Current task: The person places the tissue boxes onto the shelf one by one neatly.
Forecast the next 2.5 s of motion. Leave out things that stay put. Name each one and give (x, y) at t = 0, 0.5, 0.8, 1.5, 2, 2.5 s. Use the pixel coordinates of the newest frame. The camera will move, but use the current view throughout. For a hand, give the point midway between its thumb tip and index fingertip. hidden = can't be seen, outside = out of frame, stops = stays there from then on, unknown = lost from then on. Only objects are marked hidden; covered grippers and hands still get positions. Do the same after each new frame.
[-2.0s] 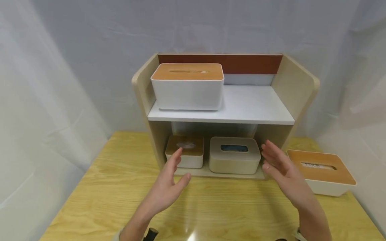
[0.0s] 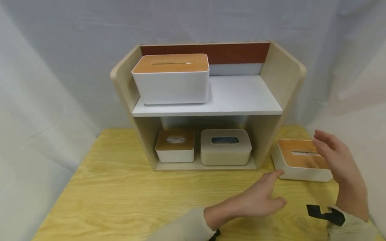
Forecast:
white rectangular tissue box with wooden lid: (305, 159) (305, 159) (307, 159) (309, 161) (318, 160) (325, 160)
left hand: (277, 181) (279, 163) (278, 157) (279, 163) (283, 163) (285, 159)
right hand: (307, 134) (326, 141) (325, 146) (317, 155) (329, 158) (340, 158)

